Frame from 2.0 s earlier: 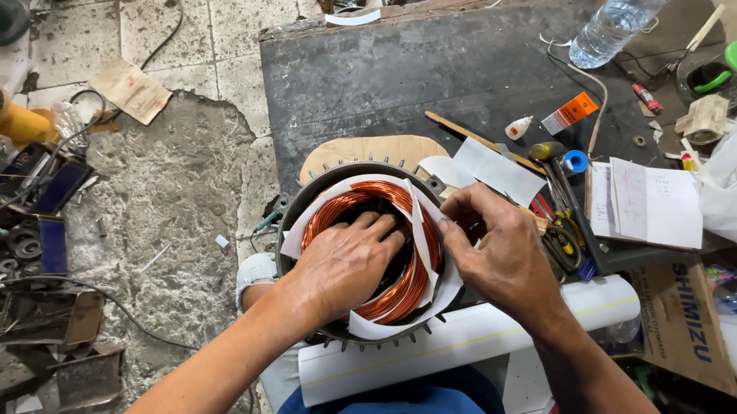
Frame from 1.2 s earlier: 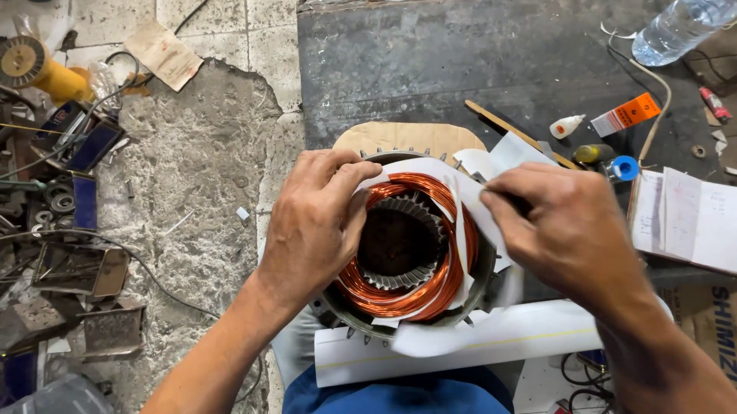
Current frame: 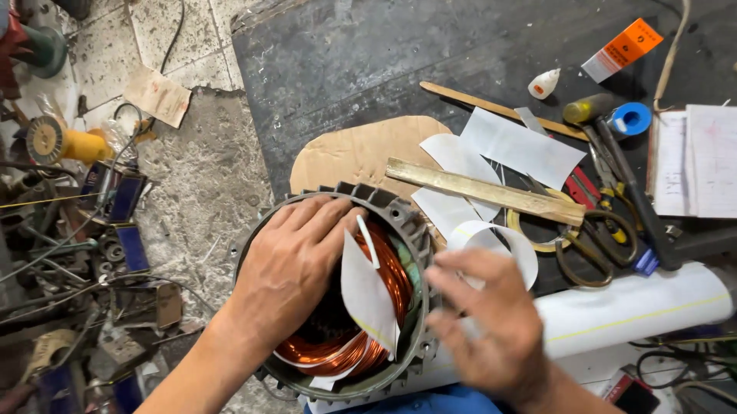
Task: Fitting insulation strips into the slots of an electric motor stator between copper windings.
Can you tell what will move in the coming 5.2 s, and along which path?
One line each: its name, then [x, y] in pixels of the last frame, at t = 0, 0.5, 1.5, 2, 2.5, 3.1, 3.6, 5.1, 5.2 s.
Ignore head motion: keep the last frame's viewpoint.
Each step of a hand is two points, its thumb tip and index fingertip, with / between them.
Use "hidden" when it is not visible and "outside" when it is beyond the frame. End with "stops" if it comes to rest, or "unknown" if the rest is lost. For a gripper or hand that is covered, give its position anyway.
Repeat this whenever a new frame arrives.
wide flat bamboo stick: [484, 192] [484, 192] [473, 170] [498, 211] [546, 295] [431, 344] [480, 314] [508, 306] [505, 306]
left hand: [342, 234]/[360, 211] [356, 237]/[369, 216] [354, 230]/[370, 219] [366, 382]/[337, 316] [393, 401]/[350, 329] [393, 397]/[341, 333] [390, 394]/[330, 335] [399, 393]/[332, 335] [399, 392]/[332, 335]
right hand: [437, 312]/[437, 272] [411, 382]/[400, 320] [473, 171]/[477, 173] unknown

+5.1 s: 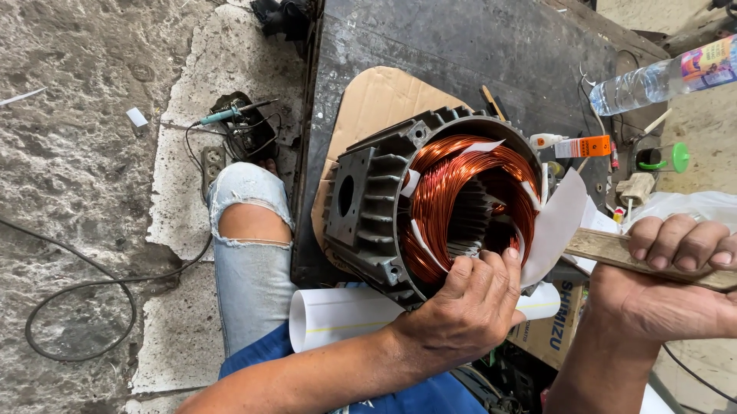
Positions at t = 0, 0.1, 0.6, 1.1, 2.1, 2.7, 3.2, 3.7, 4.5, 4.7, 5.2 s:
wide flat bamboo stick: [651, 258] [651, 257] [651, 257] [653, 253] [648, 268] [670, 303] outside [731, 332] [617, 288] [600, 280] [545, 282]
left hand: [530, 311]/[512, 248] [530, 310]/[512, 248] [529, 309]/[510, 248] [531, 309]/[512, 247] [535, 310]/[514, 249] [541, 296]/[520, 242] [501, 174]/[543, 150] [481, 178]/[520, 159] [539, 184]/[530, 171] [528, 194]/[530, 181] [513, 198]/[522, 188]
right hand: outside/[713, 269] outside/[714, 270] outside/[708, 277] outside/[722, 263] [699, 269]/[670, 252] [697, 295]/[657, 274] [719, 267]/[674, 259] [708, 284]/[666, 272] [632, 323]/[625, 299] [630, 331]/[618, 300] [572, 329]/[561, 283]

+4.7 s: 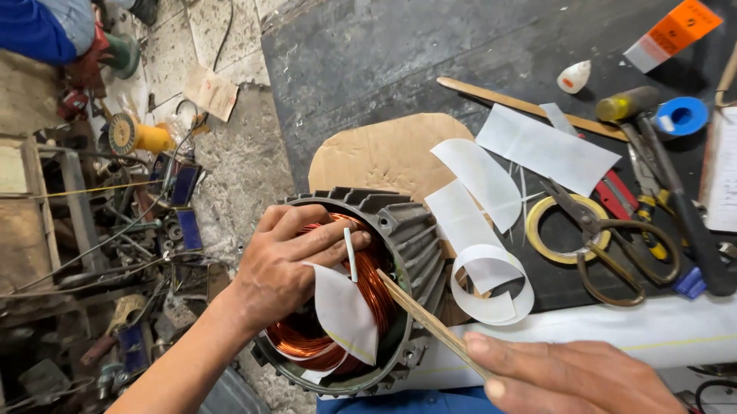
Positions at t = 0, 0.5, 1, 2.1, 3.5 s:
wide flat bamboo stick: [463, 350] [461, 341] [452, 360] [435, 368] [418, 352]
left hand: [347, 256]/[365, 232] [351, 259]/[368, 241] [349, 254]/[361, 238] [347, 254]/[361, 238] [354, 263]/[358, 246]
right hand: outside/[488, 382] [527, 412]/[483, 341] outside/[468, 388] outside/[442, 411] outside/[441, 377]

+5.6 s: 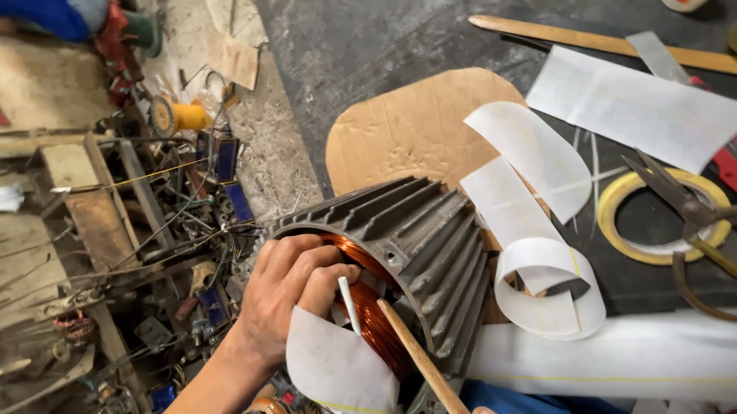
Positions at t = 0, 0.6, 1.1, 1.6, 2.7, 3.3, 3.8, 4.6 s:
wide flat bamboo stick: hidden hidden [452, 367] [527, 385] outside outside outside outside
left hand: [352, 283]/[349, 268] [334, 274]/[342, 258] [338, 273]/[335, 255] [326, 234]/[354, 241] [364, 210]/[400, 208] [383, 237]/[388, 213] [357, 225]/[375, 221] [354, 232]/[367, 229]

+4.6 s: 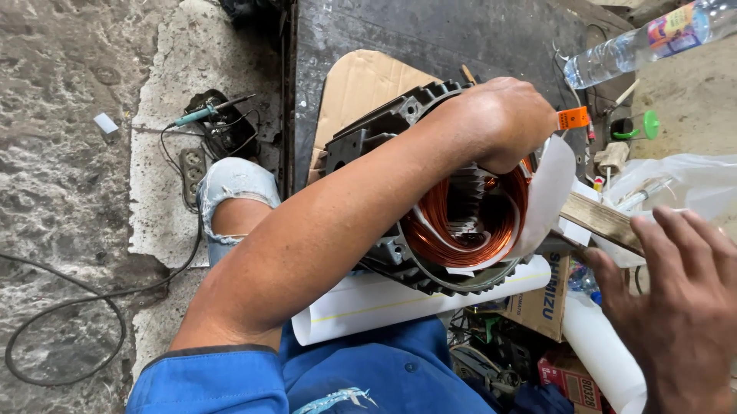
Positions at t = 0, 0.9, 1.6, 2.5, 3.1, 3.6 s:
wide flat bamboo stick: [628, 231] [626, 238] [625, 241] [615, 244] [627, 254] [589, 234]
left hand: [503, 146]/[509, 148] [505, 149]/[504, 143] [486, 141]/[493, 138] [510, 137]/[508, 141] [526, 148]/[530, 152] [508, 157]/[517, 141]
right hand: [594, 250]/[637, 224] [590, 250]/[611, 213] [594, 251]/[609, 212] [589, 242]/[602, 211] [591, 243]/[608, 231] [595, 245]/[595, 222]

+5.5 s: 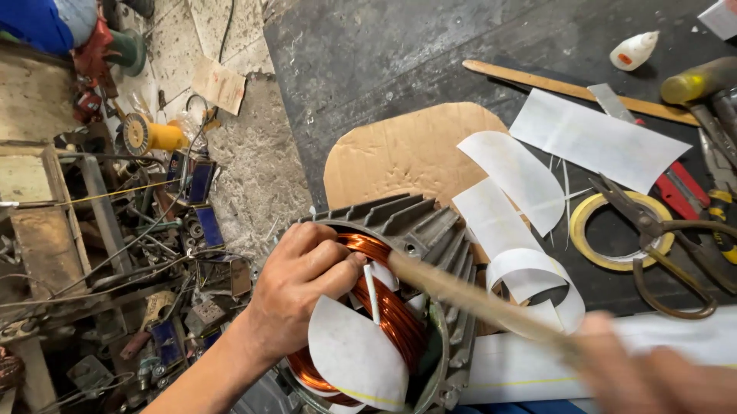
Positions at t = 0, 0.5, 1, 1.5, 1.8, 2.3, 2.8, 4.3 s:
wide flat bamboo stick: hidden [586, 227] [599, 226] [696, 270] stops
left hand: [358, 271]/[359, 258] [362, 270]/[361, 260] [376, 280]/[364, 253] [373, 281]/[363, 249] [369, 268]/[361, 251] [367, 270]/[363, 254] [362, 281]/[356, 257] [354, 272]/[356, 260]

